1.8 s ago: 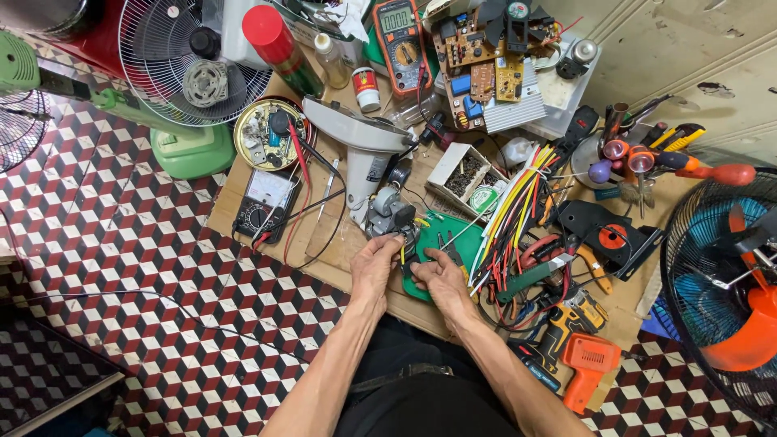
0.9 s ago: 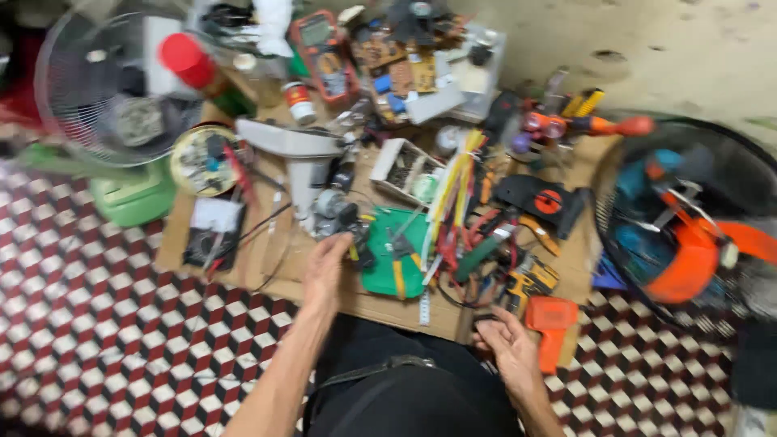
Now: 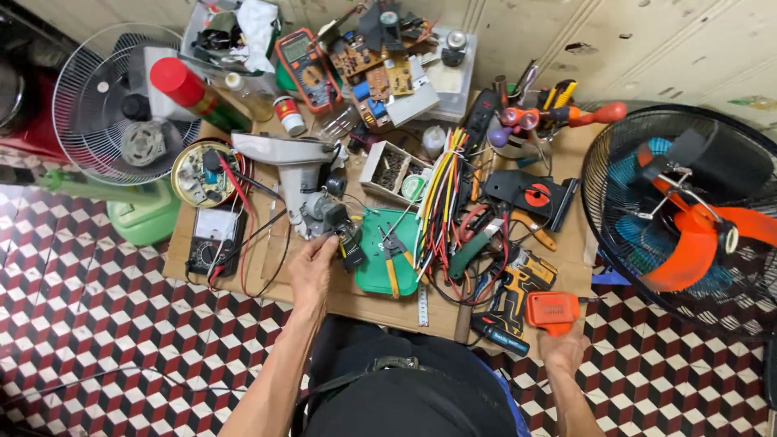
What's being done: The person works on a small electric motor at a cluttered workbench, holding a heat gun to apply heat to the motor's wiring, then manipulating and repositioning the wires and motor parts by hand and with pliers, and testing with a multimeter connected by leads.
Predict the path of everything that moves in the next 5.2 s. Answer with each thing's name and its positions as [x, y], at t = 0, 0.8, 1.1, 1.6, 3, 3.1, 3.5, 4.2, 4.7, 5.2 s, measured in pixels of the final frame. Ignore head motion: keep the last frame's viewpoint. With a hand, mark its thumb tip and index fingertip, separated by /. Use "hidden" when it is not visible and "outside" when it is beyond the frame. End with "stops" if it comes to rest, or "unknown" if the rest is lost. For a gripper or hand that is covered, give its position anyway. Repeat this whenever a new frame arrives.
orange soldering gun: [552, 311] [432, 198] [411, 163] [408, 164] [414, 154] [413, 154] [410, 152] [414, 154] [419, 155] [411, 162]
blue-green solder wire spool: [336, 183] [336, 183] [336, 183] [336, 183] [336, 183] [336, 183] [336, 183] [325, 174] [242, 184] [278, 262]
left hand: [331, 241]/[330, 237] [293, 267]/[300, 294] [246, 249]/[245, 244] [257, 273]/[261, 270] [269, 219]/[269, 208] [269, 220]/[266, 211] [281, 230]/[285, 220] [277, 123]/[284, 117] [87, 182]/[90, 163] [209, 260]/[217, 251]
right hand: [537, 332]/[577, 318] [406, 222]/[412, 219] [393, 189]/[399, 206] [388, 190]/[394, 199] [393, 181]/[399, 191] [394, 182]/[401, 193] [390, 182]/[397, 193] [392, 180]/[400, 188] [395, 184]/[401, 188] [391, 190]/[399, 199]

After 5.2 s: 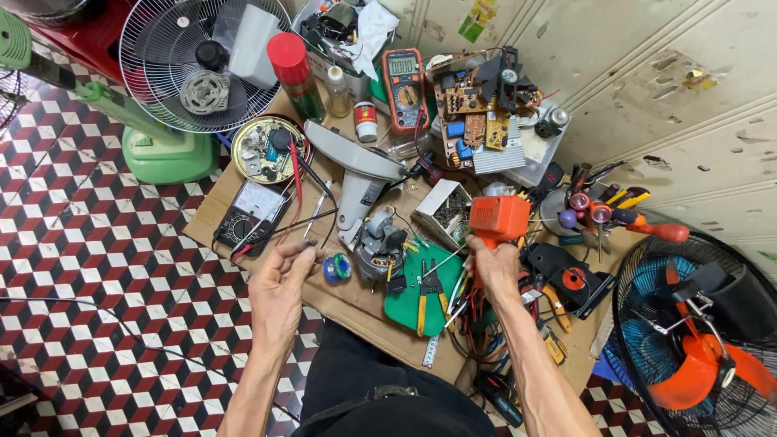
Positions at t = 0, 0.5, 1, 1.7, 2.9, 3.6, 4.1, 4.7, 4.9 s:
orange soldering gun: [499, 220] [493, 222] [495, 226] [499, 232] [442, 289] stops
left hand: [309, 254]/[313, 246] [332, 267]/[334, 262] [346, 275]/[347, 271] [361, 273]/[358, 273] stops
right hand: [470, 238]/[470, 248] [465, 242]/[469, 255] [464, 244]/[468, 254] [465, 249]/[468, 253] [412, 305]/[414, 313] stops

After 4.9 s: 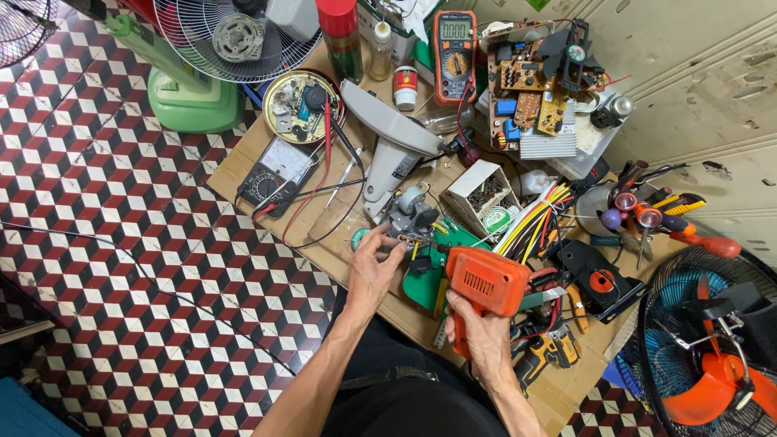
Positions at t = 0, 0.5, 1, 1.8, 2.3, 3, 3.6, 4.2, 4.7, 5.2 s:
orange soldering gun: [486, 283] [485, 283] [485, 281] [486, 284] [486, 284] [485, 286] [545, 317] outside [571, 393] [572, 401]
left hand: [403, 246]/[398, 246] [403, 245]/[399, 243] [404, 244]/[399, 243] [405, 244]/[399, 242] [406, 245]/[401, 241] [408, 244]/[402, 242] [397, 236]/[391, 235] [355, 159]/[353, 162] [375, 254]/[367, 242] [446, 265]/[432, 260]
right hand: [452, 294]/[452, 299] [451, 294]/[450, 299] [450, 294]/[450, 297] [451, 296]/[449, 304] [451, 295]/[450, 299] [451, 295]/[450, 301] [503, 322]/[498, 318] outside [549, 399]/[579, 408] [542, 340]/[546, 329]

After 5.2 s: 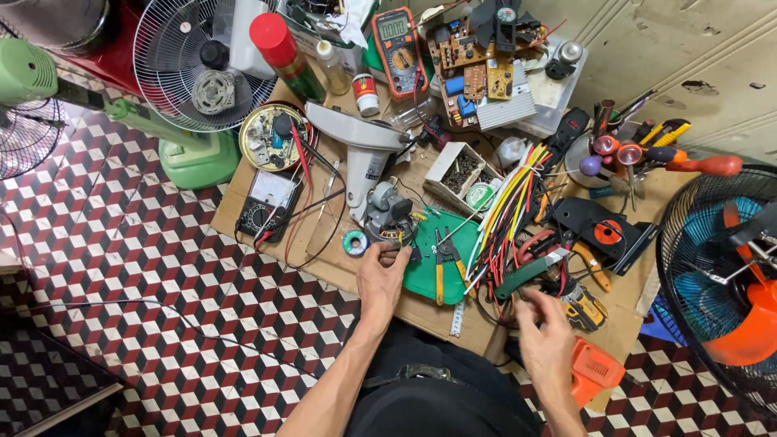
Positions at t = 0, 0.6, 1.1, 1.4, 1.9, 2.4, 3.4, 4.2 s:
black capacitor with yellow-sleeved lead: [413, 254] [413, 256] [416, 265] [405, 268] [442, 242] [442, 251] [437, 267] [428, 271]
left hand: [408, 250]/[398, 248] [400, 242]/[389, 241] [403, 244]/[391, 243] [395, 241]/[396, 247] [394, 226]/[406, 230] [390, 222]/[402, 226] [390, 227]/[395, 231] [396, 223]/[393, 232]
right hand: [520, 303]/[525, 292] [404, 259]/[415, 240] [399, 259]/[414, 242] [404, 253]/[400, 251] [437, 219]/[432, 226] [432, 227]/[423, 220] [427, 238]/[417, 237] [414, 249]/[414, 243]

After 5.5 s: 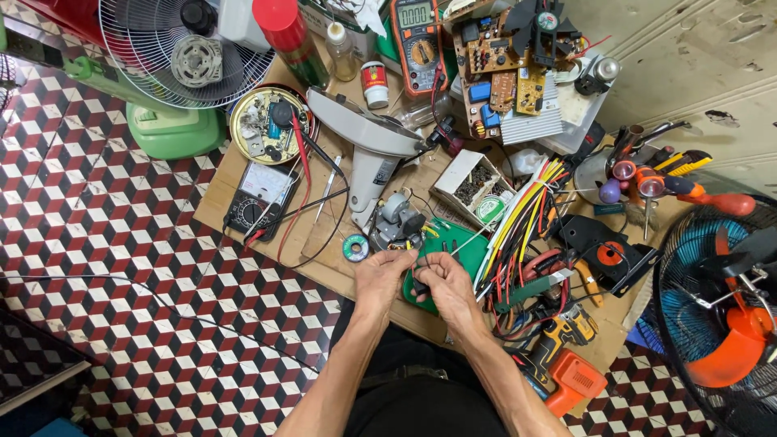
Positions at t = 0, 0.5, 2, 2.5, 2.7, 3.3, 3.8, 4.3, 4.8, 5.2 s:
black capacitor with yellow-sleeved lead: [419, 285] [407, 286] [404, 288] [411, 280] [410, 277] [412, 277] [413, 270] hidden hidden hidden
left hand: [411, 251]/[409, 256] [410, 241]/[402, 239] [409, 257]/[405, 258] [402, 263]/[402, 264] [401, 262]/[398, 256] [411, 252]/[411, 256] [422, 244]/[420, 255] [410, 248]/[393, 256] [435, 257]/[426, 242] [431, 242]/[429, 237]
right hand: [419, 272]/[418, 266] [406, 269]/[405, 262] [405, 273]/[403, 275] [474, 314]/[466, 317] [514, 305]/[504, 321] [435, 222]/[433, 226] [439, 238]/[431, 219] [435, 237]/[435, 227] [439, 238]/[439, 228] [444, 239]/[436, 229]

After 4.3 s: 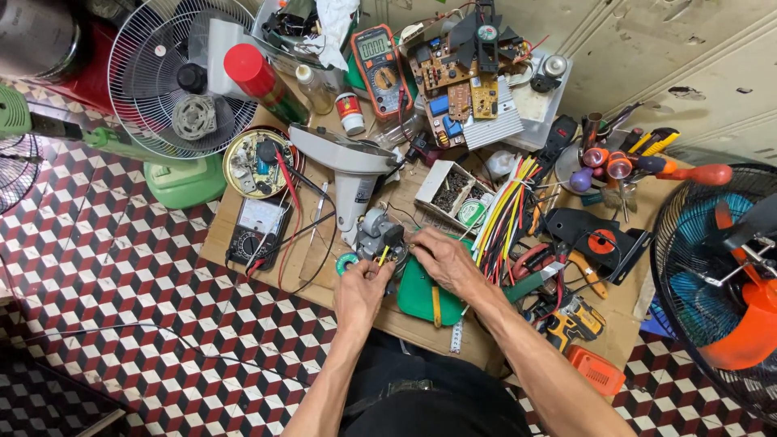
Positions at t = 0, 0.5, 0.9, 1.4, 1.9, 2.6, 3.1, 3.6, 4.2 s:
left hand: [391, 265]/[378, 275] [412, 270]/[404, 257] [411, 257]/[411, 253] [408, 255]/[418, 258] [404, 247]/[412, 249] [411, 252]/[415, 253] [410, 252]/[418, 257] [411, 251]/[413, 254] [389, 270]/[384, 265]

